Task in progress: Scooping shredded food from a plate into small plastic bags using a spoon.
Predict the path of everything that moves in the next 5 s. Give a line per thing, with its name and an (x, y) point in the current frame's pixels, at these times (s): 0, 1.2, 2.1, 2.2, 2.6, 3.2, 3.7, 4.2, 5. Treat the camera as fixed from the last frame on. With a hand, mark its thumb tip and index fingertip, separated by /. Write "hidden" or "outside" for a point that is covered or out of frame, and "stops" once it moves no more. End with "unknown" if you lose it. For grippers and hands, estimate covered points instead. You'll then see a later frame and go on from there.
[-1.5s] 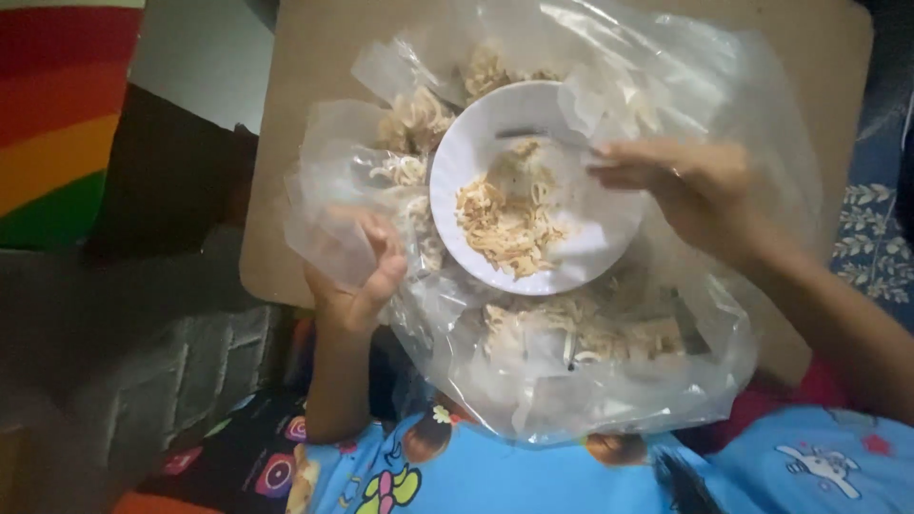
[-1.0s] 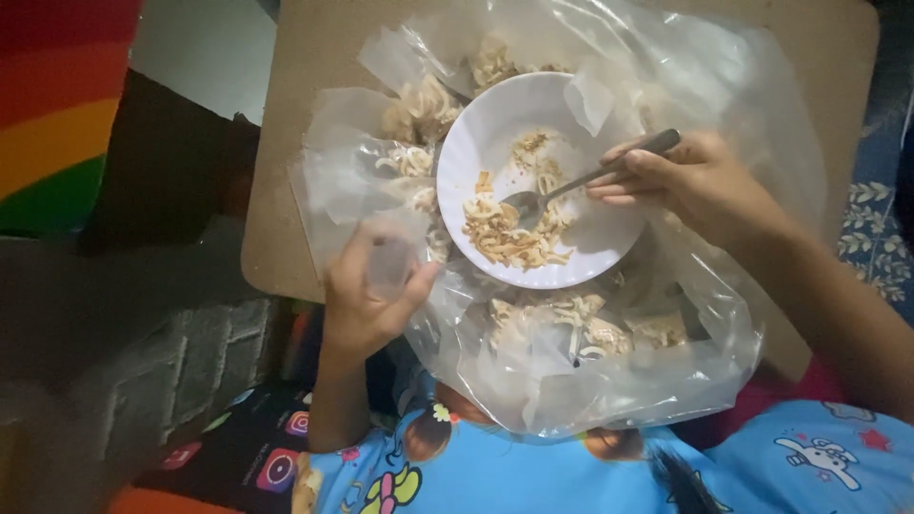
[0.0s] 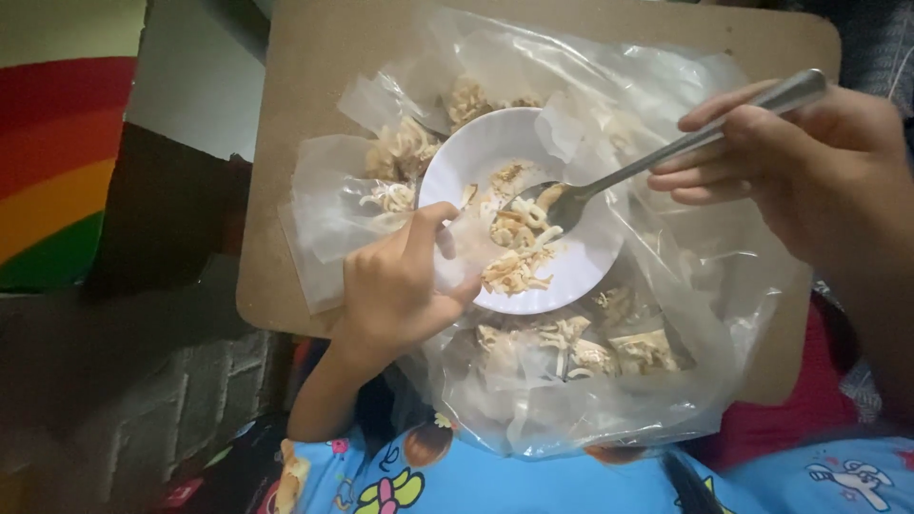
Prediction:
metal spoon: (654, 160) hidden outside outside outside (707, 380) (540, 210) (525, 296) (661, 340)
small clear plastic bag: (463, 251) (421, 244) (694, 358) (708, 380) (702, 384) hidden hidden hidden hidden
small clear plastic bag: hidden hidden hidden hidden hidden hidden (306, 243) (228, 250) (476, 111)
large clear plastic bag: (586, 250) (586, 250) (588, 313) (592, 313) (599, 310) (585, 260) stops
left hand: (482, 270)/(451, 219) (464, 262)/(449, 231) (669, 352)/(712, 337) (668, 363)/(716, 364) (720, 399)/(739, 364) (445, 291)/(461, 283) (323, 242)/(276, 232) (218, 241)/(212, 230) (461, 96)/(446, 63)
right hand: (731, 115)/(685, 124) (678, 441)/(664, 403) outside outside outside (640, 387)/(592, 357) (463, 307)/(466, 286) (549, 375)/(534, 318) (749, 373)/(708, 342)

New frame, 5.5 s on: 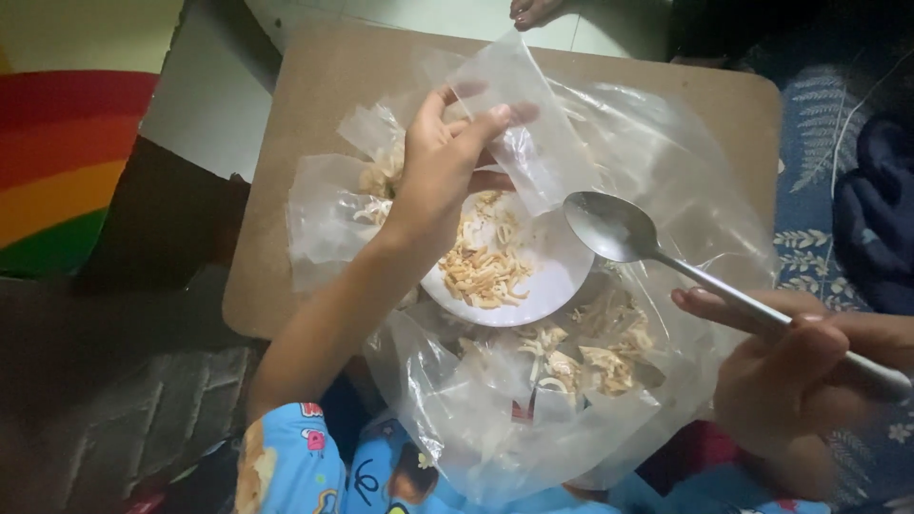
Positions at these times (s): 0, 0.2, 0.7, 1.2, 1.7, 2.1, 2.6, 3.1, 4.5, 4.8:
metal spoon: (721, 290) (732, 290) (704, 181) (655, 170) (673, 273) (623, 239) (578, 252) (549, 232) (561, 239) (532, 178)
small clear plastic bag: (521, 126) (513, 106) (523, 127) (527, 142) (540, 270) (413, 269) (354, 291) (349, 306) (409, 238) (359, 247)
left hand: (507, 108)/(484, 83) (496, 92)/(478, 68) (510, 130)/(578, 136) (539, 198)/(573, 189) (550, 284)/(543, 187) (430, 283)/(400, 254) (374, 315)/(347, 274) (374, 321)/(356, 267) (428, 248)/(392, 225) (389, 252)/(355, 236)
right hand: (797, 322)/(745, 291) (826, 334)/(734, 300) (802, 199)/(808, 199) (748, 190)/(756, 182) (777, 288)/(767, 274) (671, 263)/(646, 237) (597, 270)/(584, 248) (562, 222)/(546, 236) (612, 266)/(567, 247) (556, 199)/(542, 178)

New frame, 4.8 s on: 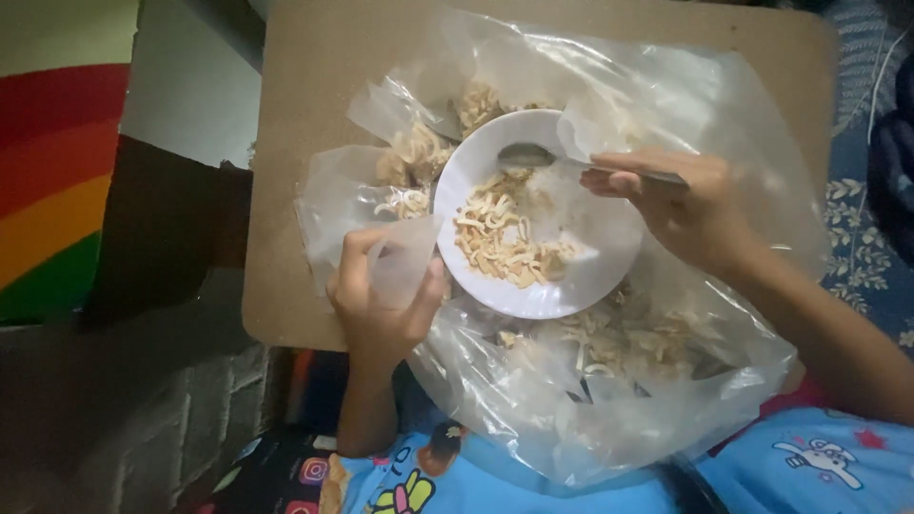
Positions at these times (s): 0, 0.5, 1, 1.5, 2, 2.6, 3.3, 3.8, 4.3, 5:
metal spoon: (588, 164) (592, 229) (590, 234) (652, 179) (682, 180) (622, 269) (547, 253) (542, 244) (533, 255) (801, 217)
small clear plastic bag: (403, 260) (362, 285) (374, 277) (444, 273) (474, 254) (469, 255) (331, 396) (343, 390) (394, 310) (532, 222)
left hand: (436, 263)/(397, 248) (409, 288)/(374, 272) (420, 276)/(384, 263) (475, 274)/(437, 250) (505, 268)/(462, 228) (502, 267)/(458, 228) (398, 357)/(362, 344) (394, 380)/(369, 351) (421, 302)/(399, 280) (561, 241)/(510, 183)
right hand: (619, 189)/(598, 163) (619, 234)/(604, 241) (620, 224)/(603, 243) (699, 167)/(678, 190) (740, 142)/(701, 183) (704, 333)/(649, 260) (494, 319)/(483, 314) (499, 313)/(493, 315) (490, 326)/(489, 320) (645, 222)/(628, 209)

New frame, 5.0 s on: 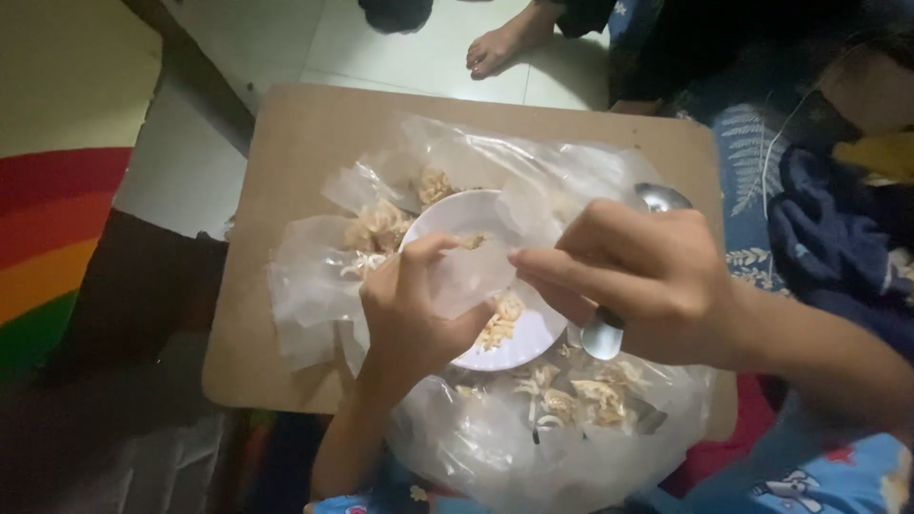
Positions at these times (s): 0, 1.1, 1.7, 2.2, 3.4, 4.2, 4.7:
metal spoon: (636, 257) (591, 314) (575, 296) (592, 301) (613, 245) (587, 243) (525, 310)
small clear plastic bag: (471, 274) (317, 330) (337, 341) (364, 334) (438, 302) (446, 308) (453, 306)
left hand: (497, 291)/(451, 243) (353, 321)/(316, 299) (373, 335)/(342, 309) (393, 336)/(357, 302) (464, 312)/(432, 273) (469, 324)/(450, 283) (472, 325)/(453, 279)
right hand: (542, 266)/(522, 253) (593, 326)/(590, 320) (580, 318)/(578, 296) (604, 295)/(593, 296) (641, 232)/(614, 241) (600, 220)/(568, 238) (543, 351)/(515, 309)

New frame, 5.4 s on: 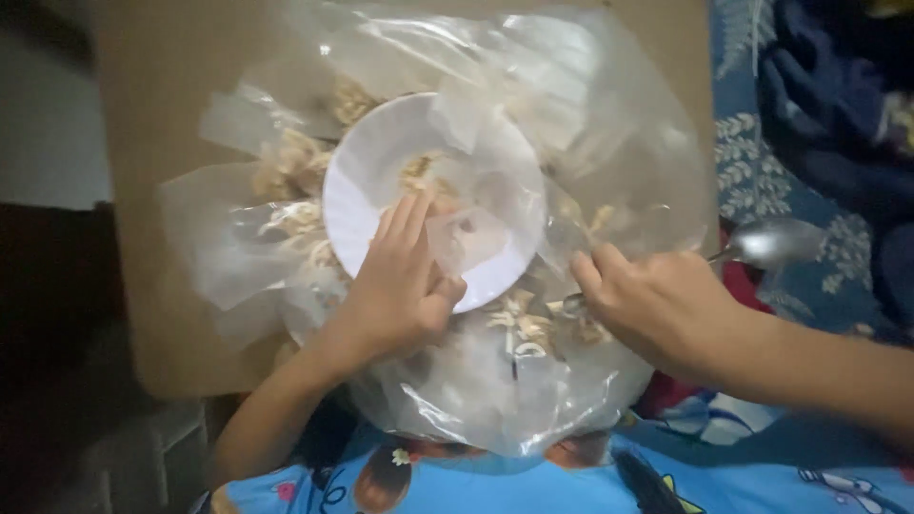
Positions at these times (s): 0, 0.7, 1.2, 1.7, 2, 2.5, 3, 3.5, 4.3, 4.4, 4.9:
metal spoon: (707, 260) (743, 381) (752, 368) (675, 353) (628, 344) (530, 325) (564, 257) (471, 269) (509, 351) (488, 363) (459, 402)
small clear plastic bag: (466, 240) (587, 278) (618, 297) hidden hidden hidden hidden hidden hidden hidden hidden
small clear plastic bag: hidden hidden hidden hidden (245, 258) (245, 258) (209, 247) (116, 260) (299, 128) (331, 129) (392, 150)
large clear plastic bag: (507, 236) (530, 244) (522, 236) (523, 241) (517, 216) stops
left hand: (453, 286)/(454, 224) (556, 275)/(601, 259) (651, 282)/(623, 287) (223, 333)/(204, 277) (120, 333)/(59, 306) (225, 292)/(171, 275) (162, 277)/(160, 270) (57, 327)/(83, 309) (294, 178)/(307, 188) (322, 172)/(334, 186) (373, 178)/(373, 200)
right hand: (611, 277)/(605, 284) (730, 324)/(720, 340) (731, 308)/(733, 304) (717, 389)/(714, 331) unknown

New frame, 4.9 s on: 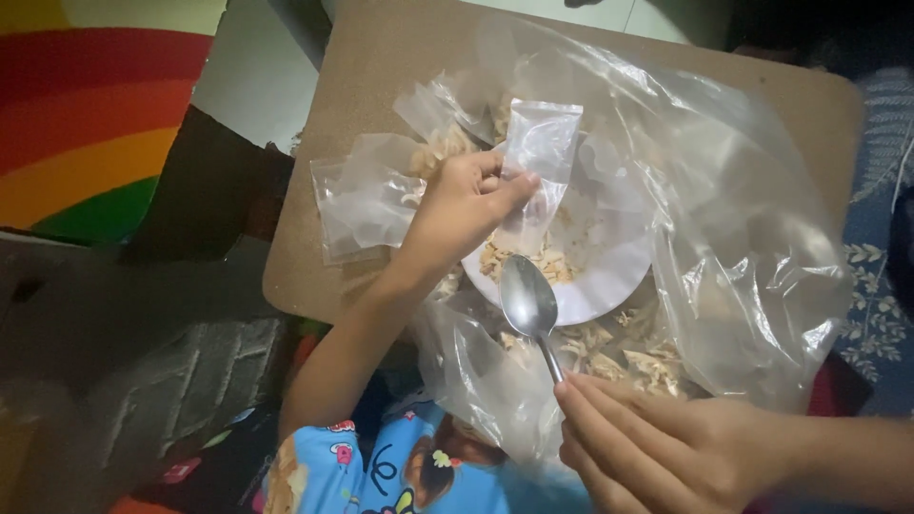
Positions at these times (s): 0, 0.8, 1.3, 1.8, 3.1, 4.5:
metal spoon: (557, 374) (558, 367) (580, 287) (647, 270) (591, 214) (580, 210)
small clear plastic bag: (537, 168) (542, 167) (540, 181) (576, 216) (402, 248) (407, 281)
left hand: (536, 177)/(527, 195) (544, 179)/(538, 202) (553, 225)/(557, 233) (558, 355)/(563, 238) (433, 268)/(397, 221) (436, 272)/(410, 238)
right hand: (567, 455)/(581, 428) (560, 432)/(571, 409) (595, 395)/(591, 332) (682, 301)/(669, 287) (635, 247)/(600, 215) (615, 207)/(590, 220)

